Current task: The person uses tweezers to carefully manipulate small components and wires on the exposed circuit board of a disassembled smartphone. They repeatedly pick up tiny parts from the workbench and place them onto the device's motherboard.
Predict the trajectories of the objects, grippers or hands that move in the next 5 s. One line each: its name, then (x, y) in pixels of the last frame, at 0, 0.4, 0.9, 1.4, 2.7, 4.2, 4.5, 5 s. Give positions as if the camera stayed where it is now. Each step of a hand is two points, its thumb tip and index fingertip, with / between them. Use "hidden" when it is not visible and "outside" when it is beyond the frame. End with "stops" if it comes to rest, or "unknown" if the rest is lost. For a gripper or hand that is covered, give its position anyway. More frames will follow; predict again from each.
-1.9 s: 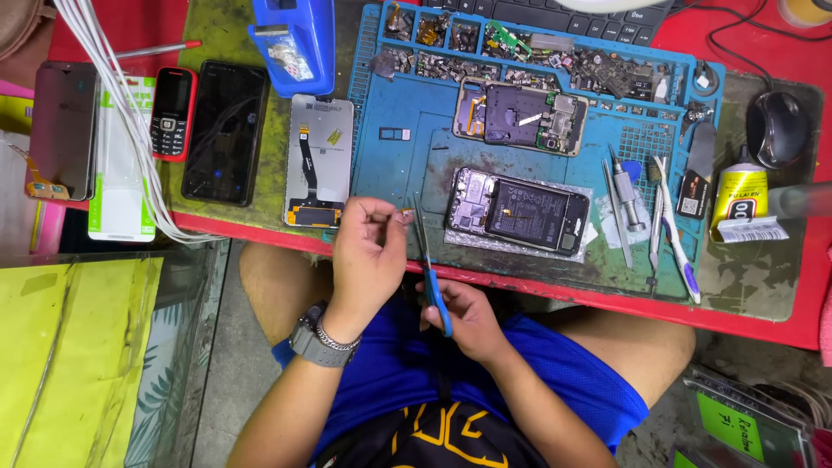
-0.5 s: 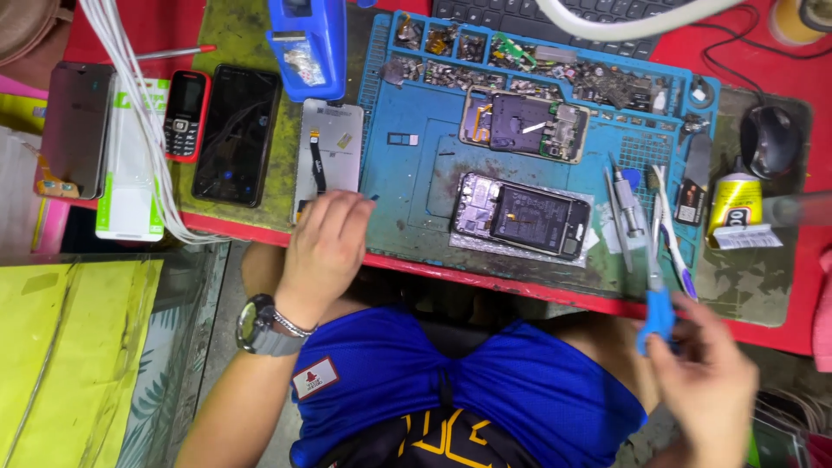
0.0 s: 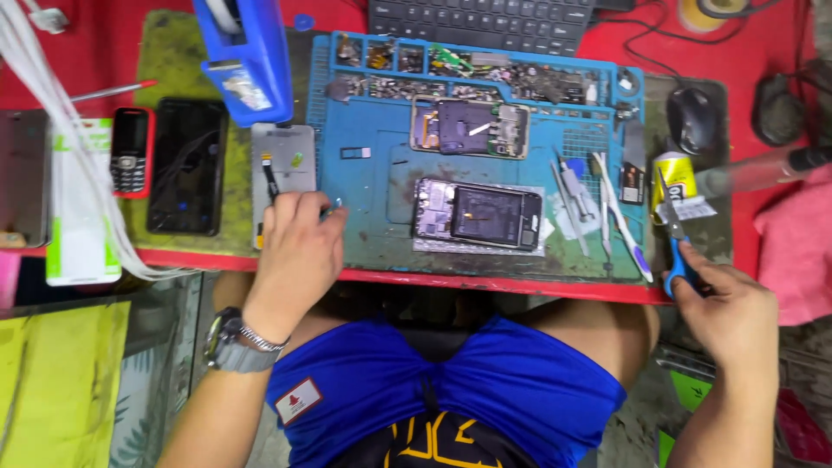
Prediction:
blue-handled scissors: (677, 242) (662, 237) (662, 242) (663, 232) stops
metal tweezers: (568, 208) (568, 208) (568, 208) (574, 218) (527, 282) (524, 292) stops
left hand: (335, 231)/(343, 213) (353, 233)/(367, 217) (354, 220)/(350, 231) (359, 210)/(351, 210) (395, 222)/(402, 226) (440, 249)/(447, 252) stops
right hand: (679, 279)/(686, 246) (668, 283)/(671, 244) (669, 278)/(674, 241) (606, 244)/(606, 227) (509, 279)/(512, 269) (488, 278)/(508, 272) stops

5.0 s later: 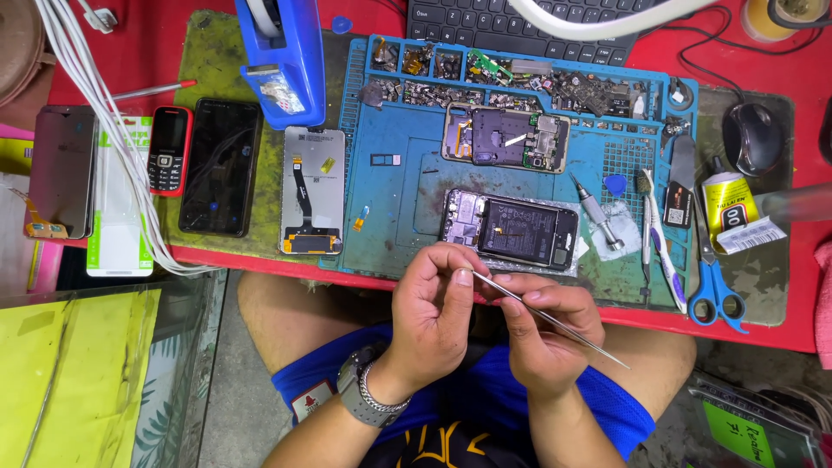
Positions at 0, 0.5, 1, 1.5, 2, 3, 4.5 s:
metal tweezers: (547, 319) (548, 317) (548, 318) (549, 316) (554, 313) (551, 293) (542, 280)
right hand: (509, 302)/(531, 302) (509, 302)/(532, 300) (509, 302)/(532, 302) (510, 299)/(532, 300) (515, 298)/(536, 298) (517, 283)/(533, 281) (516, 269)/(522, 270)

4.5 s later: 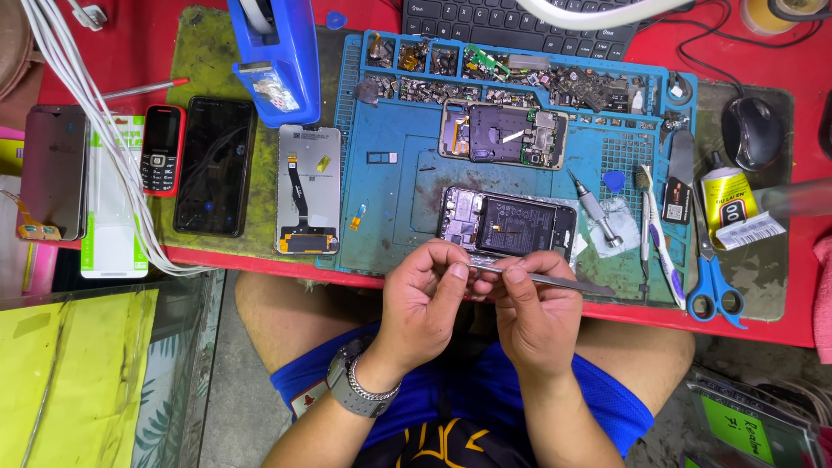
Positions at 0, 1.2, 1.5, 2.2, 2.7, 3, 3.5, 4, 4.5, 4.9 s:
metal tweezers: (541, 278) (542, 290) (544, 289) (548, 289) (554, 302) (546, 301) (546, 300) (553, 292) (605, 304) (611, 303)
left hand: (460, 263)/(469, 268) (461, 265)/(465, 268) (466, 263)/(469, 266) (451, 259)/(456, 264) (459, 266)/(465, 273) (464, 270)/(469, 275) (467, 270)/(470, 275) (465, 268)/(472, 270) (486, 237)/(494, 229) (507, 232)/(505, 229)
right hand: (514, 267)/(520, 268) (508, 279)/(523, 275) (509, 277)/(524, 276) (507, 279)/(523, 275) (519, 296)/(528, 286) (512, 295)/(521, 285) (510, 291)/(520, 285) (522, 282)/(530, 279) (578, 287)/(585, 285) (582, 284)/(590, 283)

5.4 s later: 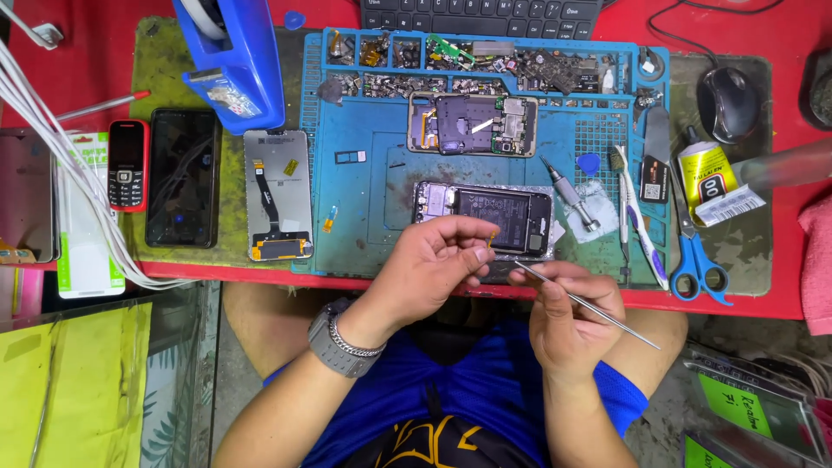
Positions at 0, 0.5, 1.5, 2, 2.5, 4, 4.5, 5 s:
metal tweezers: (585, 304) (566, 284) (563, 260) (559, 265) (557, 269) (526, 266) stops
tiny gold flex piece: (493, 237) (488, 231) (479, 221) stops
left hand: (487, 250)/(495, 230) (478, 233)/(486, 218) (467, 221)/(464, 237) (462, 226)/(464, 229) (472, 240)/(472, 219) (466, 245)/(473, 216) (476, 249)/(476, 214) (472, 252)/(476, 215)
right hand: (552, 283)/(564, 283) (531, 256)/(544, 262) (528, 237)/(539, 242) (517, 236)/(529, 243) (520, 242)/(527, 247) (499, 245)/(501, 246) stops

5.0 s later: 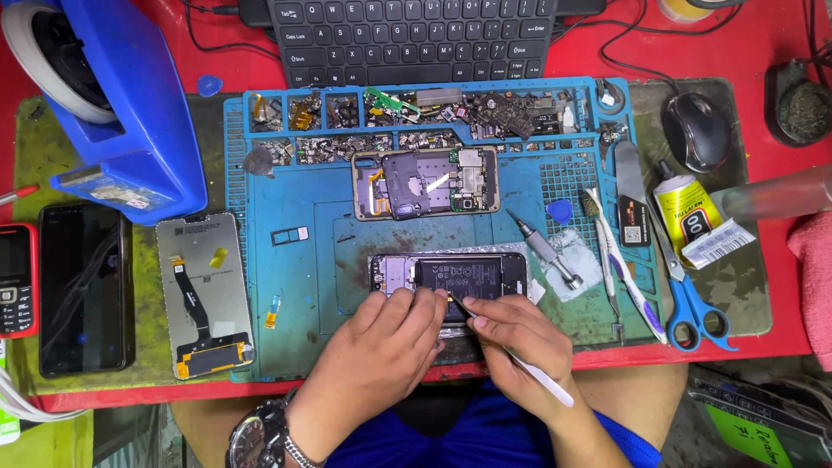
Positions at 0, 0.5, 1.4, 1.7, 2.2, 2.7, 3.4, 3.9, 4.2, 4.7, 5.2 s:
metal tweezers: (511, 350) (511, 348) (513, 348) (512, 349) (514, 348) (516, 348) (513, 348) (527, 336) (529, 280) (502, 240) (503, 242)
left hand: (443, 338)/(442, 293) (445, 336)/(444, 293) (448, 338)/(445, 290) (449, 334)/(446, 290) (450, 334)/(446, 291) (449, 335)/(446, 290) (446, 336)/(445, 293) (442, 344)/(443, 291) (439, 346)/(441, 295) stops
right hand: (475, 325)/(475, 330) (476, 324)/(476, 330) (472, 324)/(476, 329) (472, 326)/(476, 329) (471, 323)/(480, 328) (475, 321)/(481, 328) (473, 319)/(479, 325) (482, 313)/(487, 313) (501, 304)/(522, 272) (471, 271)/(479, 258) (471, 272)/(477, 261)

